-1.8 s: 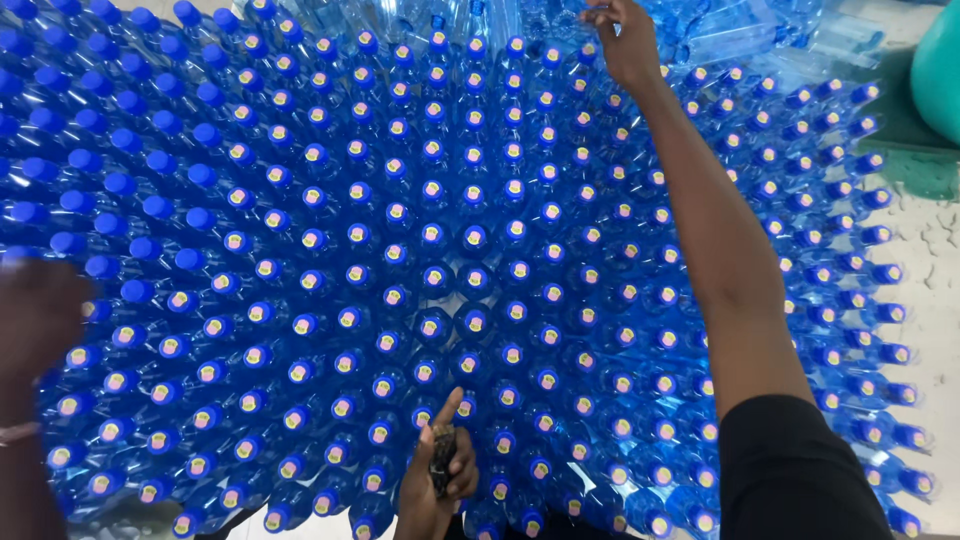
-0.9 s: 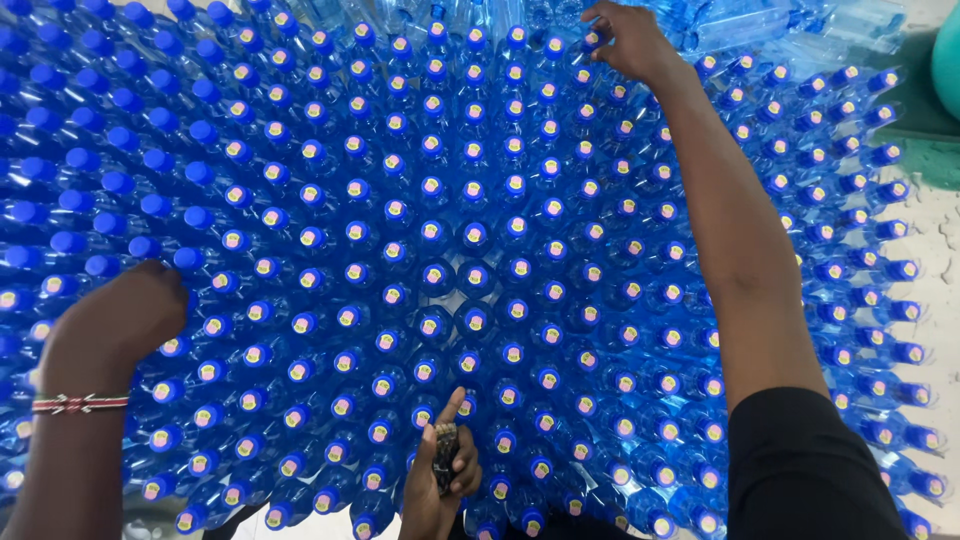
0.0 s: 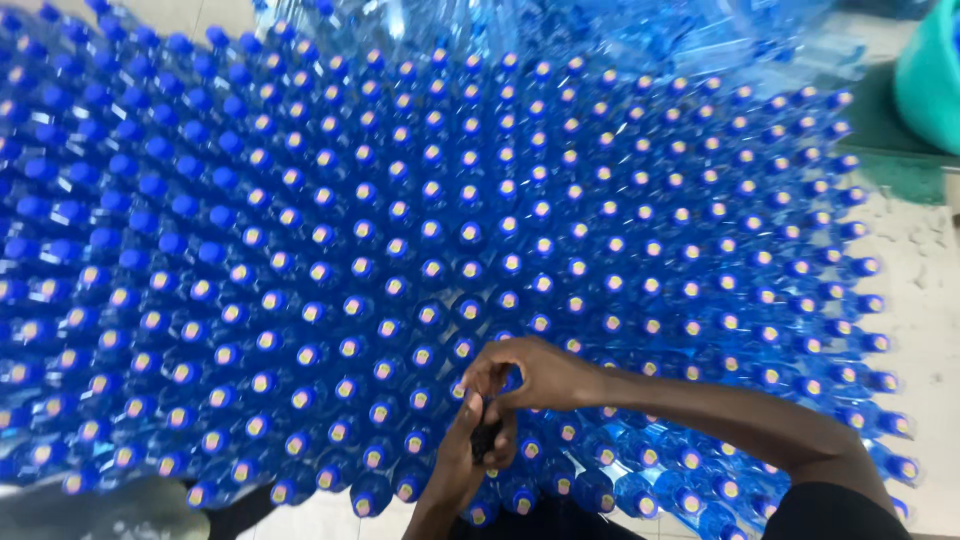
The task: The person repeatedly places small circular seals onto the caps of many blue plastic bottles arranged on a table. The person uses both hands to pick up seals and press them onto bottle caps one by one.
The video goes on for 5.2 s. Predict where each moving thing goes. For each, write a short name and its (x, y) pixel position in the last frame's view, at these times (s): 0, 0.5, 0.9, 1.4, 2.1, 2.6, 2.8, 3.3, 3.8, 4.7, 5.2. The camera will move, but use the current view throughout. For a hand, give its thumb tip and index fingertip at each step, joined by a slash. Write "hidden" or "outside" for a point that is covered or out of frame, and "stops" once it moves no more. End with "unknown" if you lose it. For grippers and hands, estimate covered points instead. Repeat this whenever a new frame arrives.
bundle of clear printed seals: (485, 435) (483, 428) (463, 418) (448, 409) (446, 416) (441, 425) (430, 427) (425, 421) (426, 418) (431, 412) (485, 435)
clear plastic cap seal: hidden (493, 389) (488, 298) (479, 241) (507, 264) (537, 110) (535, 62) (534, 46) (541, 67) hidden hidden
left hand: (474, 392)/(496, 423) (476, 391)/(516, 376) (455, 381)/(497, 356) (437, 370)/(475, 350) (437, 377)/(472, 358) (429, 386)/(464, 365) (418, 387)/(451, 365) (409, 382)/(444, 362) (413, 378)/(446, 358) (416, 376)/(445, 348) (467, 387)/(523, 403)
right hand: (482, 408)/(466, 388) (494, 387)/(475, 371) (497, 277)/(478, 265) (481, 242)/(473, 229) (499, 267)/(503, 258) (529, 109)/(542, 90) (534, 50)/(537, 47) (525, 39)/(528, 36) (547, 73)/(540, 61) (505, 89)/(505, 73) (485, 412)/(469, 388)

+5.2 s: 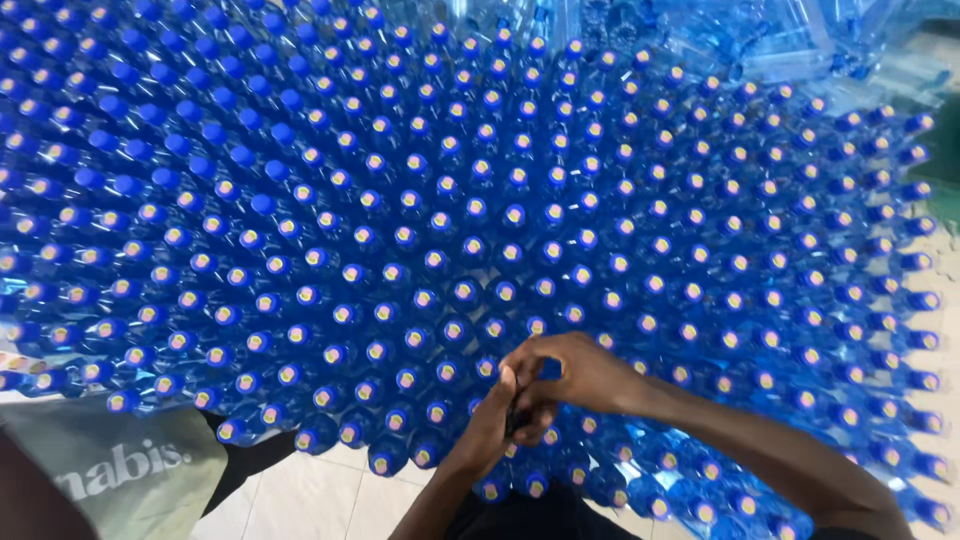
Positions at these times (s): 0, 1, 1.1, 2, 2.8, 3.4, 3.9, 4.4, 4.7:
bundle of clear printed seals: (514, 415) (450, 428) (441, 428) (433, 415) (509, 421) (502, 432) (462, 435) (450, 436) (443, 433)
clear plastic cap seal: hidden (576, 143) (591, 90) (594, 91) hidden hidden hidden hidden hidden
clear plastic cap seal: hidden hidden hidden hidden hidden (503, 401) (594, 116) (601, 125) (598, 124)
left hand: (503, 366)/(556, 391) (438, 387)/(469, 360) (426, 388)/(458, 359) (418, 375)/(448, 351) (494, 380)/(548, 384) (490, 397)/(529, 405) (449, 398)/(485, 366) (438, 403)/(467, 374) (428, 396)/(460, 370)
right hand: (517, 393)/(503, 368) (582, 151)/(576, 153) (601, 92)/(583, 92) (593, 115)/(586, 82) (509, 407)/(493, 387) (514, 392)/(484, 379) (597, 118)/(587, 99) (607, 118)/(592, 118) (591, 139)/(591, 109)

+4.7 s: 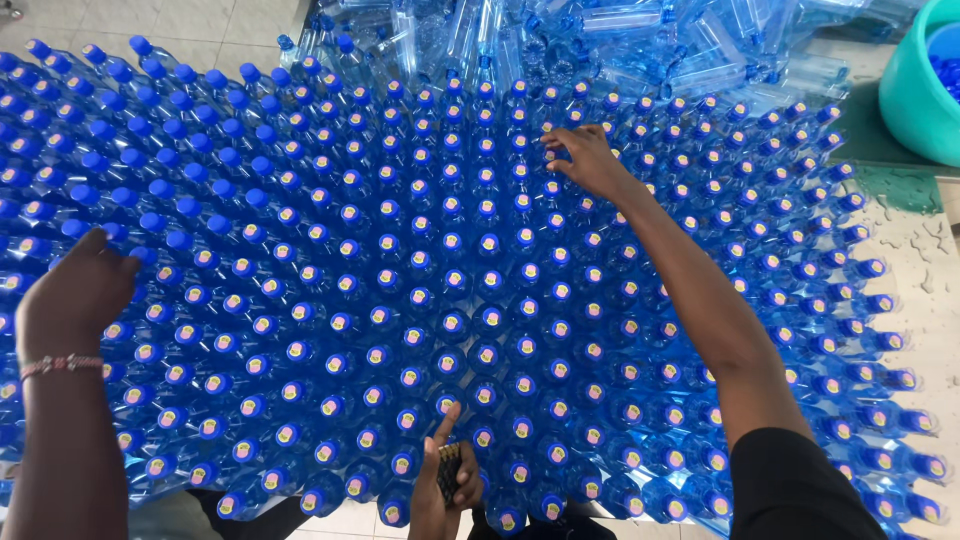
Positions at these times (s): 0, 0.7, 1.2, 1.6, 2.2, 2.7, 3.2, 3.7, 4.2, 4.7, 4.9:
bundle of clear printed seals: (449, 472) (488, 450) (538, 470) (504, 475) (465, 482) (463, 487) (498, 486) (581, 495) (520, 520) (482, 523) (482, 519)
clear plastic cap seal: hidden hidden hidden (524, 390) (546, 183) (560, 197) hidden hidden hidden hidden hidden
clear plastic cap seal: hidden hidden hidden hidden hidden hidden hidden hidden (587, 286) (559, 210) (561, 219)
left hand: (428, 437)/(456, 406) (465, 419)/(483, 375) (529, 434)/(567, 412) (493, 439)/(526, 411) (451, 449)/(483, 414) (450, 452)/(480, 418) (484, 452)/(513, 414) (582, 455)/(608, 423) (514, 482)/(533, 435) (469, 484)/(491, 442) (472, 479)/(494, 442)
right hand: (546, 168)/(541, 142) (504, 401)/(489, 366) (542, 439)/(523, 422) (551, 391)/(517, 377) (554, 181)/(536, 174) (555, 197)/(555, 192) (565, 211)/(552, 197) (583, 473)/(565, 444) (591, 291)/(583, 282) (559, 207)/(548, 200) (561, 220)/(556, 210)

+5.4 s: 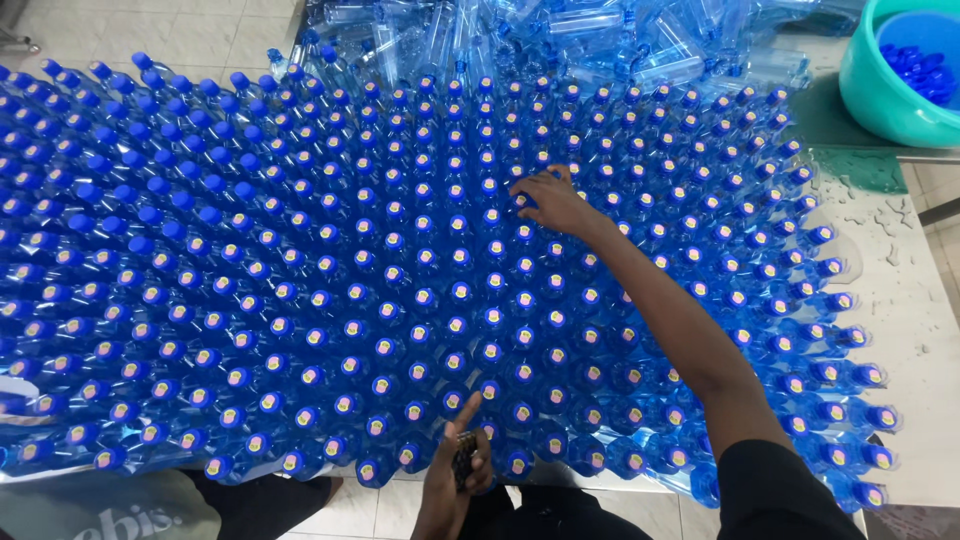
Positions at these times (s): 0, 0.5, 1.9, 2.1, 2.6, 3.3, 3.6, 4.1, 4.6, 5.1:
bundle of clear printed seals: (463, 459) (479, 451) (488, 424) (495, 426) (487, 415) (493, 401) (468, 398) (420, 417) (416, 419) (419, 407)
clear plastic cap seal: hidden hidden hidden hidden hidden (498, 376) (518, 268) (525, 224) stops
left hand: (450, 422)/(477, 394) (468, 413)/(496, 387) (465, 388)/(502, 405) (475, 392)/(502, 415) (476, 384)/(498, 411) (484, 380)/(521, 394) (455, 368)/(497, 354) (406, 384)/(450, 369) (402, 386)/(449, 371) (407, 370)/(453, 358)
right hand: (518, 215)/(509, 195) (544, 230)/(516, 223) (493, 426)/(486, 404) (490, 423)/(473, 408) (488, 398)/(462, 368) (508, 381)/(483, 359) (526, 271)/(515, 258) (530, 226)/(516, 218) (527, 241)/(528, 228) (539, 244)/(522, 219)

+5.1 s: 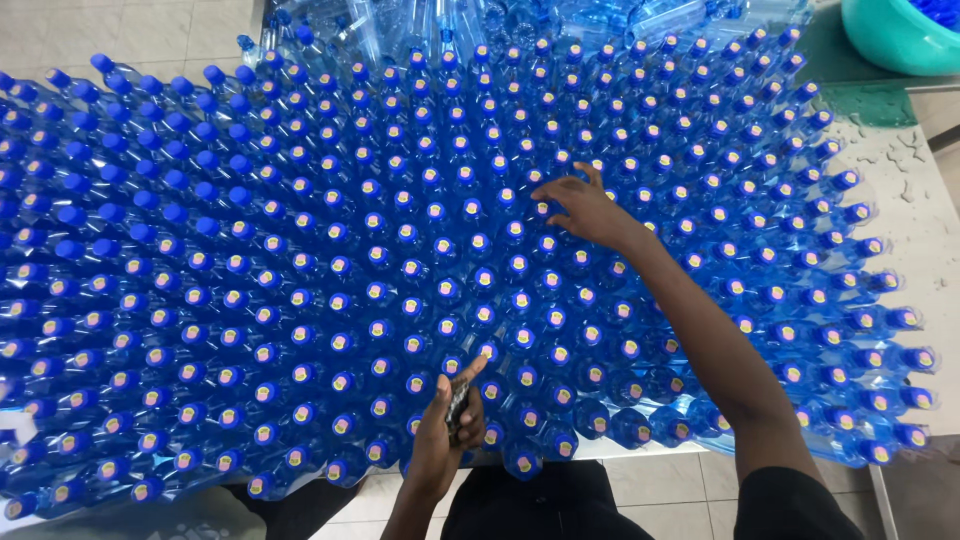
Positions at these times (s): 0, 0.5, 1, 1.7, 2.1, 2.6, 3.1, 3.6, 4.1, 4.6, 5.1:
bundle of clear printed seals: (458, 409) (473, 393) (509, 397) (524, 399) (483, 425) (477, 424) (551, 394) (573, 408) (513, 400) (478, 422) (498, 397)
clear plastic cap seal: hidden hidden hidden hidden hidden hidden hidden (580, 379) (533, 336) (548, 279) (547, 277)
left hand: (443, 375)/(483, 354) (460, 359)/(491, 337) (505, 359)/(546, 363) (509, 368)/(549, 355) (461, 396)/(501, 372) (456, 394)/(493, 370) (538, 363)/(568, 373) (575, 378)/(609, 364) (499, 375)/(536, 361) (464, 397)/(495, 371) (488, 370)/(516, 343)
right hand: (552, 223)/(533, 199) (533, 267)/(520, 245) (513, 370)/(499, 346) (563, 254)/(548, 239) (554, 244)/(541, 241) (554, 256)/(547, 249) (564, 387)/(546, 351) (589, 387)/(577, 364) (550, 332)/(541, 332) (555, 282)/(536, 276) (556, 291)/(533, 268)

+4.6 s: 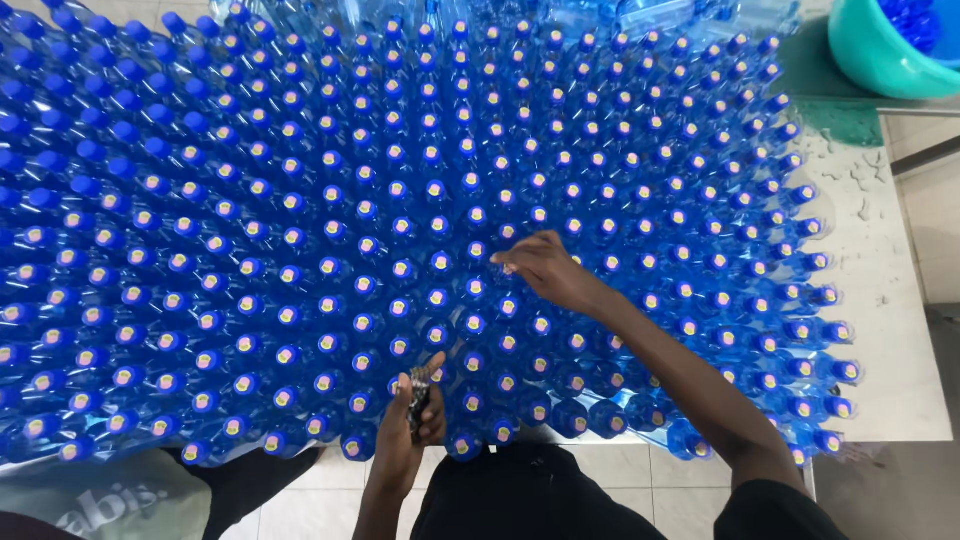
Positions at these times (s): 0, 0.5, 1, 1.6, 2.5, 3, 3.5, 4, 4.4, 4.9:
bundle of clear printed seals: (418, 402) (438, 379) (460, 365) (495, 382) (446, 386) (421, 391) (458, 375) (519, 406) (486, 414) (413, 422)
clear plastic cap seal: hidden hidden hidden hidden hidden hidden hidden hidden (527, 361) (512, 338)
left hand: (404, 376)/(441, 353) (427, 352)/(463, 327) (447, 337)/(488, 329) (492, 353)/(515, 348) (433, 358)/(478, 359) (406, 371)/(449, 362) (447, 353)/(487, 347) (527, 375)/(543, 403) (483, 381)/(525, 380) (403, 389)/(446, 375)
right hand: (511, 270)/(493, 262) (513, 278)/(491, 253) (517, 279)/(502, 266) (503, 370)/(495, 339) (501, 301)/(484, 285) (511, 318)/(504, 311) (517, 323)/(495, 293) (527, 391)/(513, 355) (533, 367)/(525, 342) (518, 351)/(506, 342)

